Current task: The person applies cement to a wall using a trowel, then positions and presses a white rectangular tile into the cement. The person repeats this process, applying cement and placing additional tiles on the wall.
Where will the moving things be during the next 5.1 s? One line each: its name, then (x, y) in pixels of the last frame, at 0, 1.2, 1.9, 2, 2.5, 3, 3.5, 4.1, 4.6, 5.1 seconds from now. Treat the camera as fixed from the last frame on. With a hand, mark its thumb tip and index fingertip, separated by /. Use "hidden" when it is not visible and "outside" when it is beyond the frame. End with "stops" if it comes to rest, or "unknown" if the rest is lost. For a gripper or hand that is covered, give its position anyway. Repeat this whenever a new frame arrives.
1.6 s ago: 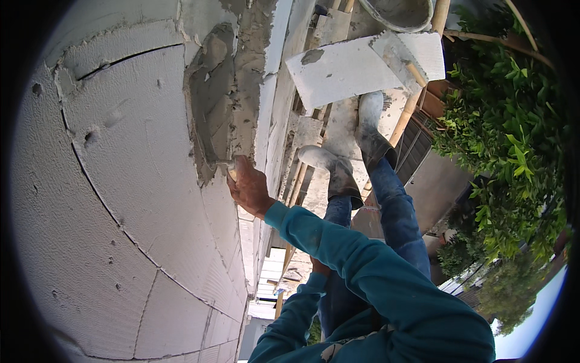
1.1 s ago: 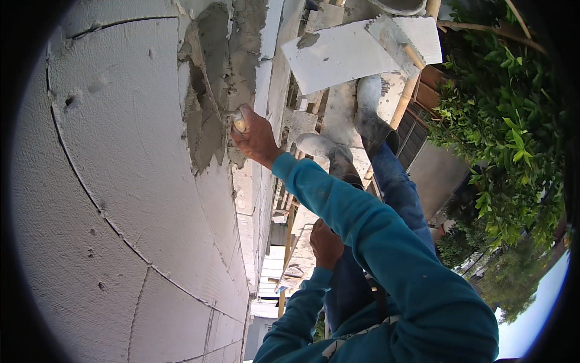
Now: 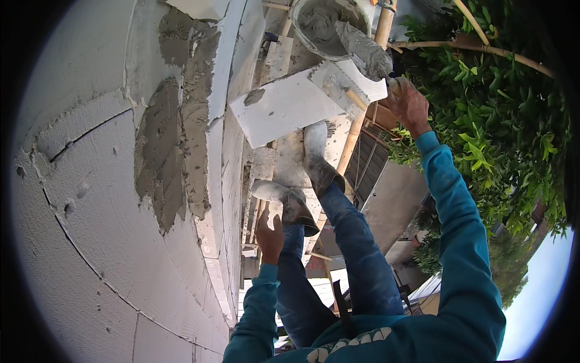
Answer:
pointed masonry trowel with wooden handle: (370, 57) (360, 38) (341, 46) (345, 46) (403, 92) (356, 111) (297, 119) (276, 111) (288, 128) (279, 137)
rectangular notched trowel: (341, 89) (341, 89) (341, 89) (341, 89) (339, 91) (265, 183) (255, 195) (253, 202) (251, 200) (254, 195)
left hand: (277, 216)/(267, 209) (331, 55)/(319, 44) (317, 45)/(310, 39) (316, 57)/(312, 57) (358, 103)/(351, 104) (284, 193)/(282, 193) (276, 207)/(277, 205) (277, 214)/(276, 213) (276, 211)/(276, 210) (280, 209)/(278, 209)
right hand: (391, 94)/(395, 80) (385, 50)/(378, 40) (353, 66)/(356, 59) (356, 67)/(359, 61) (395, 130)/(400, 125) (351, 139)/(359, 134) (306, 134)/(308, 145) (288, 127)/(292, 140) (311, 132)/(316, 127) (300, 156)/(302, 146)

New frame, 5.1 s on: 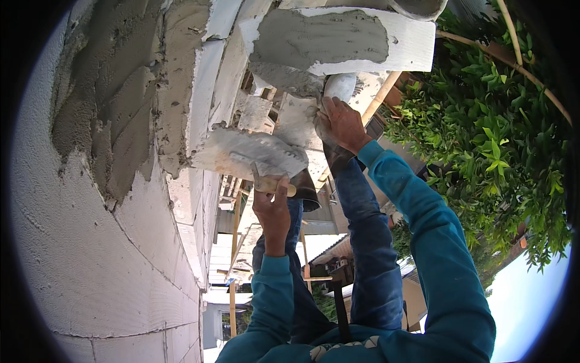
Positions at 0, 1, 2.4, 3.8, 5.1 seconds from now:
pointed masonry trowel with wooden handle: (297, 83) (413, 58) (396, 99) (360, 106) (382, 67)
rectangular notched trowel: (251, 156) (267, 137) (276, 120) (330, 119) (328, 144)
left hand: (285, 181)/(282, 179) (282, 167)/(280, 165) (282, 150)/(277, 148) (275, 123)/(291, 115) (281, 147)/(290, 144)
right hand: (320, 114)/(325, 101) (406, 75)/(409, 78) (383, 118)/(383, 118) (371, 144)/(379, 126) (371, 105)/(379, 100)

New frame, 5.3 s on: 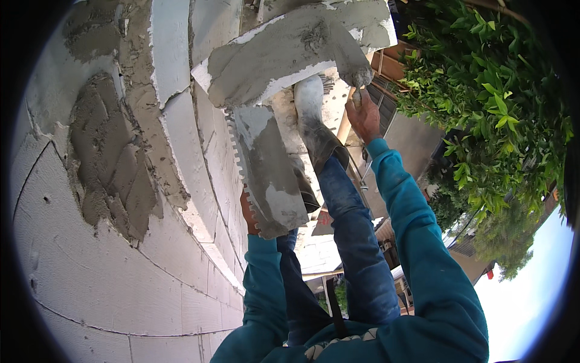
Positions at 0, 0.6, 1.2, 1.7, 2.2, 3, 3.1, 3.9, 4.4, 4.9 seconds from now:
pointed masonry trowel with wooden handle: (352, 62) (310, 66) (300, 95) (301, 94) (357, 60) (387, 57) (386, 58) (309, 54) (264, 53) (378, 43)
rectangular notched trowel: (267, 171) (293, 177) (257, 187) (255, 184) (247, 180) (242, 176) (242, 176) (256, 172) (253, 176) (261, 169)
left hand: (245, 183)/(262, 171) (260, 190)/(265, 181) (233, 197)/(243, 186) (232, 194)/(244, 183) (230, 193)/(242, 181) (225, 188)/(237, 176) (225, 188)/(238, 177) (234, 184)/(245, 172) (232, 190)/(241, 177) (234, 180)/(245, 168)
right hand: (348, 102)/(357, 95) (332, 105)/(336, 94) (324, 117)/(325, 107) (332, 118)/(334, 109) (361, 92)/(369, 89) (378, 77)/(383, 79) (376, 79)/(380, 81) (306, 81)/(308, 86) (280, 81)/(291, 75) (385, 77)/(392, 70)

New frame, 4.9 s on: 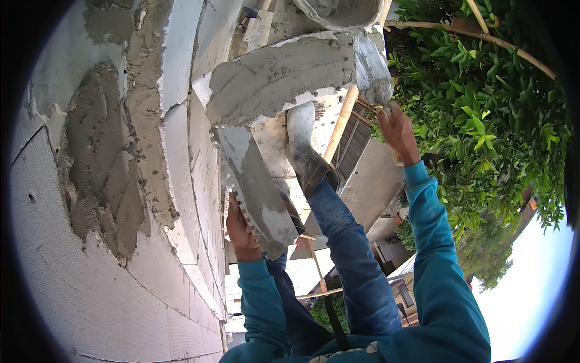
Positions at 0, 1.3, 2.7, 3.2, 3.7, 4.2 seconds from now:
rectangular notched trowel: (256, 191) (384, 71) (245, 147) (357, 102) (364, 112) (352, 124)
white rectangular tile block: (288, 74) (284, 79) (296, 82) (294, 87) (290, 97) (273, 130)
left hand: (228, 200)/(240, 189) (197, 115)/(195, 114) (216, 135)/(227, 125) (211, 129)/(221, 120) (220, 137)/(220, 127) (191, 199)/(191, 184)
right hand: (378, 107)/(383, 100) (391, 65)/(394, 67) (257, 144)/(261, 140) (360, 99)/(358, 100) (369, 110)/(365, 108) (358, 119)/(358, 119)

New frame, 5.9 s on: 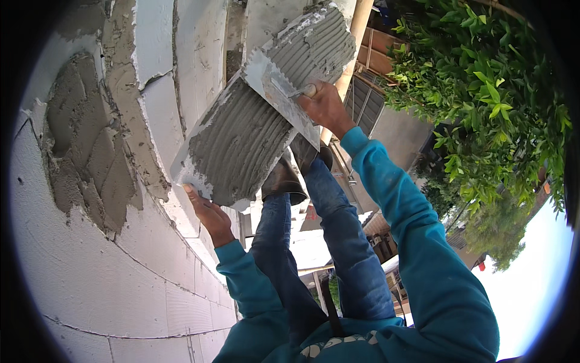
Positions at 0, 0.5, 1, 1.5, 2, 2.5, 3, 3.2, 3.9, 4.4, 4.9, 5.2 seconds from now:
rectangular notched trowel: (283, 95) (233, 185) (225, 222) (201, 221) (229, 183) (281, 148) (341, 49) (300, 88) (324, 115) (254, 166) (283, 96) (224, 164)
white rectangular tile block: (265, 113) (272, 101) (268, 109) (270, 112) (271, 102) (258, 104) (260, 103) (260, 109) (267, 110) (239, 84) (247, 103) (267, 92)
left hand: (183, 189)/(187, 177) (191, 195)/(195, 177) (196, 201)/(204, 181) (194, 205)/(207, 184) (197, 191)/(205, 175) (178, 188)/(191, 172) (175, 186)/(181, 174) (174, 191)/(182, 176) (180, 192)/(180, 186) (121, 151)/(132, 147) (160, 163)/(176, 157) (187, 171)/(201, 163)
right hand: (299, 95)/(304, 91) (259, 186)/(266, 181) (246, 220)/(252, 203) (236, 232)/(234, 213) (257, 182)/(263, 178) (297, 151)/(296, 150) (345, 48)/(345, 50) (313, 92)/(316, 89) (344, 103)/(344, 106) (273, 179)/(277, 178) (298, 105)/(306, 102) (257, 151)/(264, 136)

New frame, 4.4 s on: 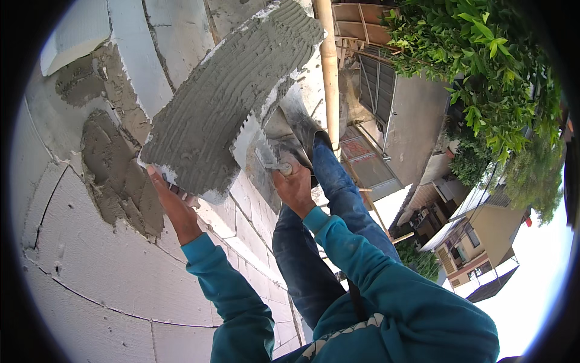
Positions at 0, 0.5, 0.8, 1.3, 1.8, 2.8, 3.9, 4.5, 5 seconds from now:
rectangular notched trowel: (259, 162) (270, 97) (231, 166) (175, 25) (181, 151) (143, 90) (196, 238) (157, 219) (164, 148)
white rectangular tile block: (227, 100) (238, 113) (251, 99) (254, 121) (258, 119) (268, 118) (273, 104) (273, 105) (278, 92)
left hand: (148, 173)/(158, 170) (181, 177)/(196, 170) (205, 178)/(218, 171) (230, 180)/(237, 171) (237, 175)/(242, 167) (241, 179)/(247, 168) (247, 180)/(251, 172) stops
right hand: (278, 169)/(281, 168) (285, 101)/(292, 96) (252, 148)/(256, 135) (141, 33)/(145, 22) (189, 140)/(183, 131) (136, 77)/(139, 80) (202, 234)/(207, 226) (173, 215)/(171, 197) (166, 143)/(168, 139)

